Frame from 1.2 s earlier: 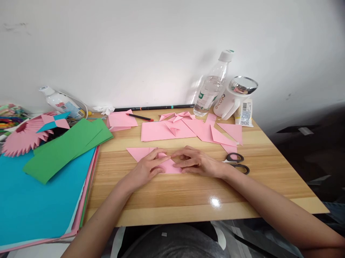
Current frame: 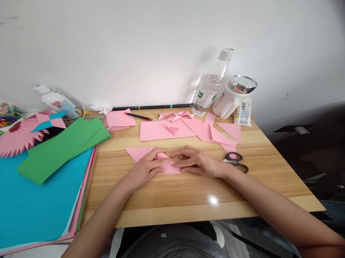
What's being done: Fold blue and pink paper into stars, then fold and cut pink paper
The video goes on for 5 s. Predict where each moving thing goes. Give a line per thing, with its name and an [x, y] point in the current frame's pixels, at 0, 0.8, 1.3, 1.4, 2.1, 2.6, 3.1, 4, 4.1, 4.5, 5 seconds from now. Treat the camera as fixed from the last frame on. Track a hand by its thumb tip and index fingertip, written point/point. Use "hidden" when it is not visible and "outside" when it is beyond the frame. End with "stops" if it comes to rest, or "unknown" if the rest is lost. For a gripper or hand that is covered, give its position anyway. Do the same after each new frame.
pink paper folded with pointed ends: [160, 161] [160, 160] [161, 160] [161, 160] [160, 161] [158, 161] [154, 161] [147, 158] stops
left hand: [163, 169]/[173, 164] [163, 169]/[173, 164] [163, 168]/[171, 168] [163, 168]/[171, 169] [161, 167]/[173, 170] [163, 170]/[174, 170] [161, 169]/[168, 164] [161, 175]/[169, 166] [161, 175]/[168, 166] [158, 176]/[169, 165] [158, 176]/[171, 166]
right hand: [182, 171]/[171, 167] [183, 173]/[172, 167] [182, 170]/[171, 168] [182, 171]/[172, 168] [195, 178]/[181, 173] [183, 174]/[180, 179] [178, 179]/[170, 176] [178, 180]/[168, 174] [177, 181]/[169, 175] [174, 174]/[169, 172] [180, 181]/[169, 171]

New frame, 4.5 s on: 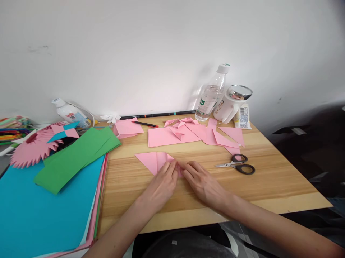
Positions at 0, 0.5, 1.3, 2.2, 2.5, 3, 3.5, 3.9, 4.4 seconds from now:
pink paper folded with pointed ends: [158, 162] [160, 161] [163, 162] [161, 162] [161, 162] [162, 161] [163, 162] [162, 162] [167, 168]
left hand: [170, 179]/[179, 168] [170, 179]/[181, 169] [172, 177]/[180, 172] [171, 180]/[177, 173] [169, 179]/[178, 173] [169, 180]/[178, 169] [170, 176]/[178, 169] [172, 173]/[176, 169] [168, 169]/[173, 164]
right hand: [185, 176]/[180, 175] [192, 183]/[181, 174] [196, 181]/[191, 180] [173, 155]/[173, 157] [167, 150]/[169, 152] [173, 154]/[175, 154] [176, 158]/[179, 158] [189, 172]/[192, 172] [187, 175]/[190, 174]

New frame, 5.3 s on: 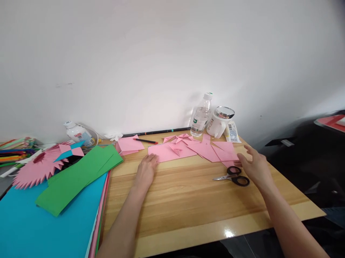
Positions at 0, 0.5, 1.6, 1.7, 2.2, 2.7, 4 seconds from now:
pink rectangular paper strip: [170, 152] [167, 151] [166, 148] [165, 149] [164, 149] [169, 184] [179, 183]
small folded pink origami piece: [176, 150] [173, 147] [170, 137] stops
left hand: [158, 161]/[161, 158] [149, 165]/[159, 157] [147, 156]/[150, 152] [150, 156]/[149, 150] [139, 155]/[135, 145] [142, 156]/[143, 146] [158, 169]/[161, 170]
right hand: [236, 153]/[238, 147] [177, 156]/[173, 155] [177, 152]/[171, 152] [176, 152]/[171, 154] [177, 148]/[176, 151] [173, 196]/[174, 200] [189, 194]/[183, 185]

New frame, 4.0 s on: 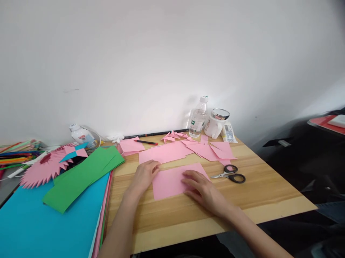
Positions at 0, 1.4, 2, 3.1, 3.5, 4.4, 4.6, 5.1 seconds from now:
pink rectangular paper strip: [178, 181] [183, 182] [185, 179] [186, 174] [185, 168] [186, 172] stops
left hand: [159, 168]/[161, 169] [159, 192]/[160, 196] [158, 173]/[162, 174] [156, 193]/[166, 181] [160, 188]/[166, 177] [161, 189]/[167, 179] [162, 189]/[167, 179] [159, 189]/[164, 178]
right hand: [188, 191]/[182, 183] [165, 200]/[166, 197] [169, 183]/[172, 187] [173, 174]/[169, 172] [173, 168]/[169, 170] stops

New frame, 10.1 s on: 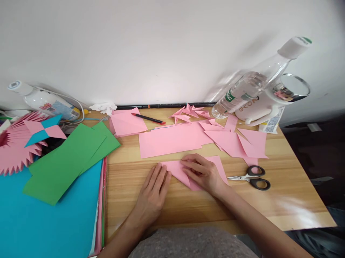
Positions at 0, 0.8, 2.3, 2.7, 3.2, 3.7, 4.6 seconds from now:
left hand: [160, 188]/[171, 174] [161, 188]/[171, 174] [161, 185]/[170, 172] [163, 185]/[170, 172] [177, 214]/[177, 179] [181, 226]/[183, 184] [183, 229]/[184, 184]
right hand: [187, 168]/[180, 164] [187, 168]/[180, 164] [188, 172]/[181, 171] [191, 175]/[183, 169] [189, 177]/[184, 171] [177, 175]/[178, 178] [163, 169]/[167, 174]

